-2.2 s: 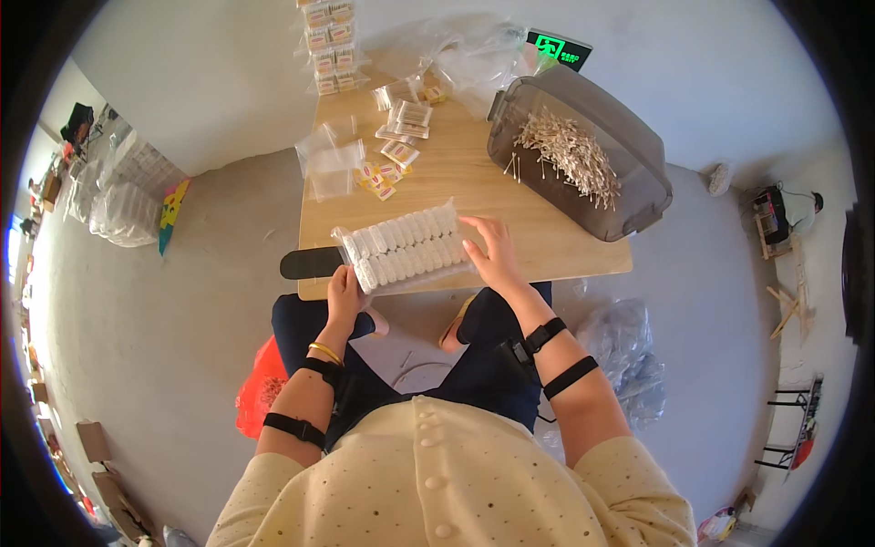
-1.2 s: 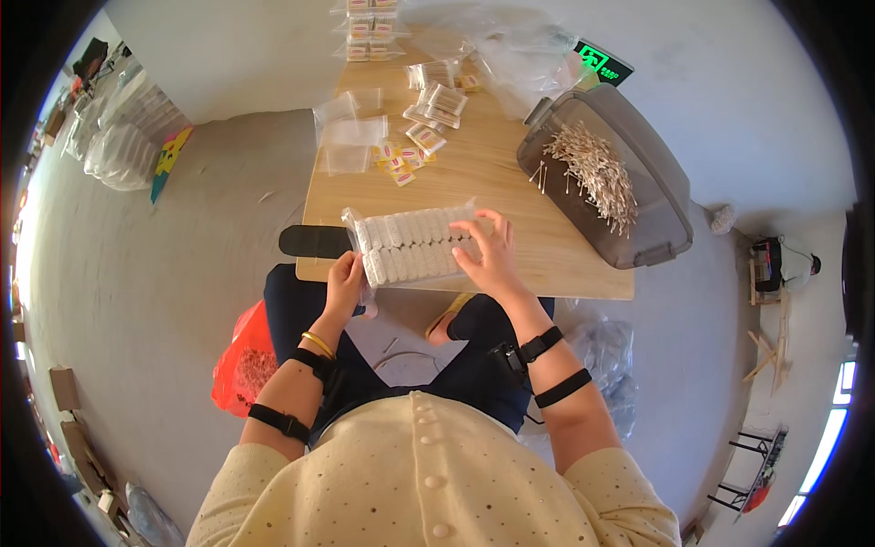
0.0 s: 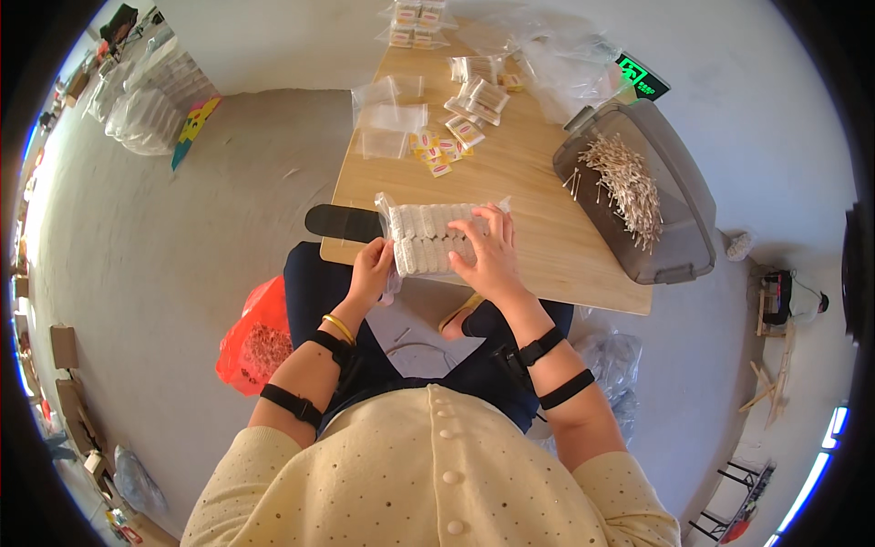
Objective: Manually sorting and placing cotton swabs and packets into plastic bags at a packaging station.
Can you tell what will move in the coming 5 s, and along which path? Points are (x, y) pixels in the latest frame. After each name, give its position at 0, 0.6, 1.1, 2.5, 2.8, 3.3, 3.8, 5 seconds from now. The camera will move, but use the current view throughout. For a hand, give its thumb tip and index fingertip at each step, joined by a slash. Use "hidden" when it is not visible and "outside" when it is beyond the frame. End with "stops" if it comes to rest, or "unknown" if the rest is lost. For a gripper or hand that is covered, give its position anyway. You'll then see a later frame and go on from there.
clear bag of cotton swab packets: (446, 239) (449, 239) (449, 240) (445, 240) (444, 240) (444, 241) (445, 239) (481, 208)
left hand: (393, 241)/(393, 258) (394, 241)/(394, 258) (395, 242)/(395, 259) (388, 221)/(382, 229) (385, 221)/(379, 223) (380, 216)/(377, 217) (387, 219)/(382, 225) (496, 187)/(487, 177)
right hand: (454, 254)/(455, 226) (435, 255)/(436, 224) (425, 255)/(425, 225) (507, 219)/(501, 211) (510, 226)/(504, 216) (514, 224)/(508, 219) (509, 220)/(501, 210) (539, 214)/(536, 201)

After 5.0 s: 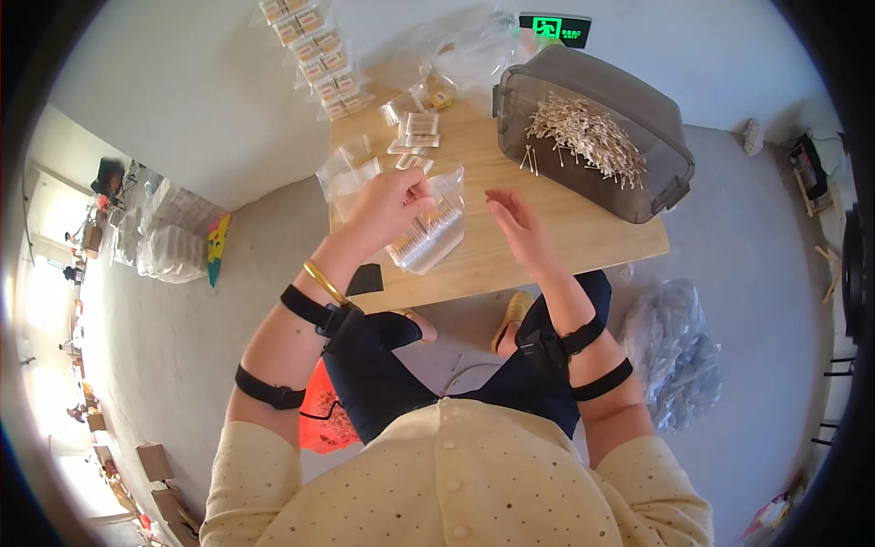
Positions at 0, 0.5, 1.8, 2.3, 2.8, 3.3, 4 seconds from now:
clear bag of cotton swab packets: (427, 226) (424, 231) (432, 241) (432, 247) (433, 247) stops
left hand: (430, 202)/(420, 198) (422, 200)/(415, 194) (414, 244)/(403, 238) (413, 257)/(405, 250) (410, 260)/(410, 247) (413, 258)/(409, 250) (423, 251)/(418, 244)
right hand: (492, 206)/(490, 195) (434, 198)/(436, 183) (444, 228)/(452, 224) (452, 233)/(453, 227) (458, 242)/(452, 232) (459, 239)/(453, 231) (456, 233)/(456, 224)

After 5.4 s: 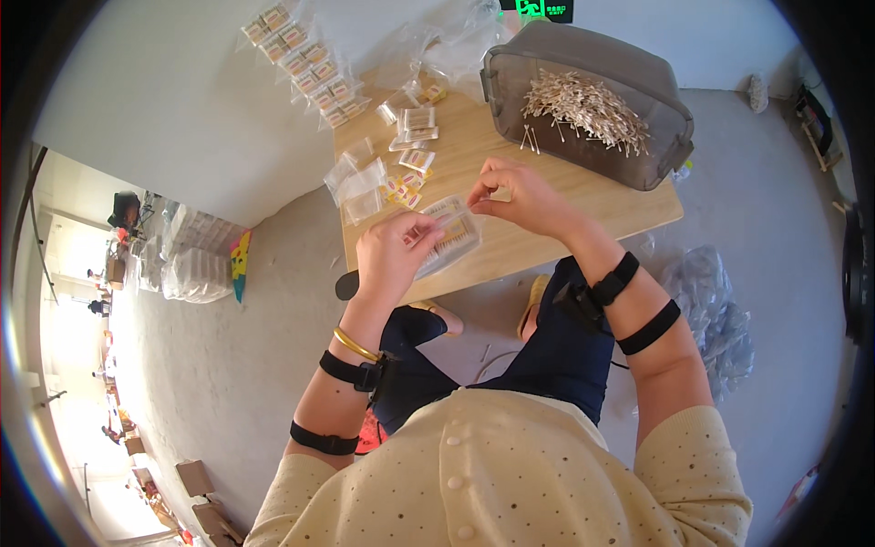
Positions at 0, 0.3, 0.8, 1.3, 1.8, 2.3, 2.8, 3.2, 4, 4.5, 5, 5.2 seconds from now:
clear bag of cotton swab packets: (443, 234) (442, 235) (442, 238) (440, 238) (440, 239) (439, 240) (439, 241) (440, 240) (428, 238) (427, 236) (417, 243) (423, 238)
left hand: (442, 235)/(433, 226) (438, 237)/(430, 230) (440, 238)/(429, 233) (438, 237)/(429, 232) (437, 240)/(431, 231) (438, 240)/(431, 234) (437, 236)/(432, 231) (437, 233)/(430, 230) (379, 261)/(372, 260) (378, 258)/(369, 256) (407, 250)/(400, 246) (419, 243)/(413, 241)
right hand: (477, 210)/(474, 203) (471, 215)/(470, 208) (450, 219)/(451, 211) (448, 216)/(447, 211) (449, 216)/(452, 209) (458, 224)/(457, 218) (461, 224)/(463, 220) (457, 223)/(461, 220) (487, 208)/(494, 204) (477, 206)/(482, 197) (436, 238)/(439, 233) (439, 236)/(442, 230)

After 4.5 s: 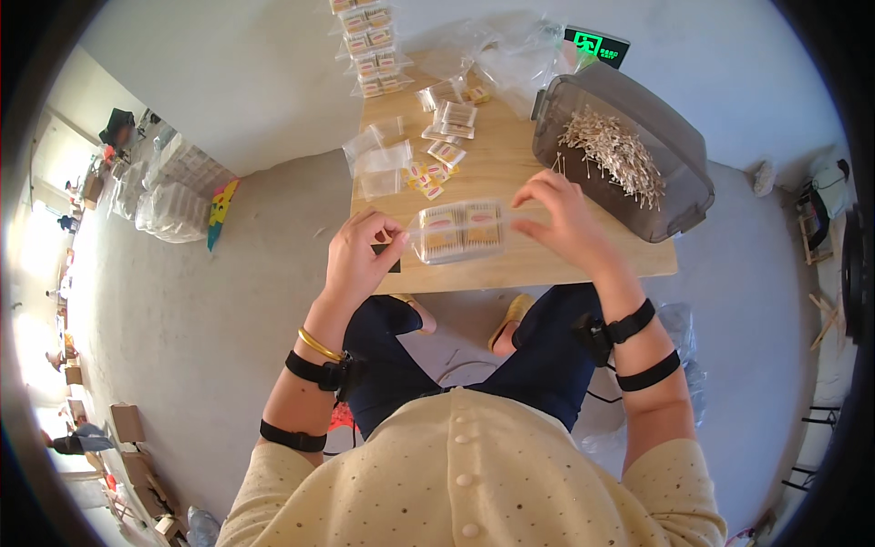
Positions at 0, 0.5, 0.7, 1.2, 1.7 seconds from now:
clear bag of cotton swab packets: (459, 231) (450, 235) (457, 232) (482, 229) (486, 226)
left hand: (403, 240)/(395, 236) (438, 240)/(433, 233) (451, 236)/(446, 232) (443, 233)/(428, 234) (456, 228)/(449, 238)
right hand: (519, 217)/(525, 209) (470, 235)/(475, 231) (474, 234)/(479, 230) (531, 223)/(543, 221) (518, 220)/(516, 210)

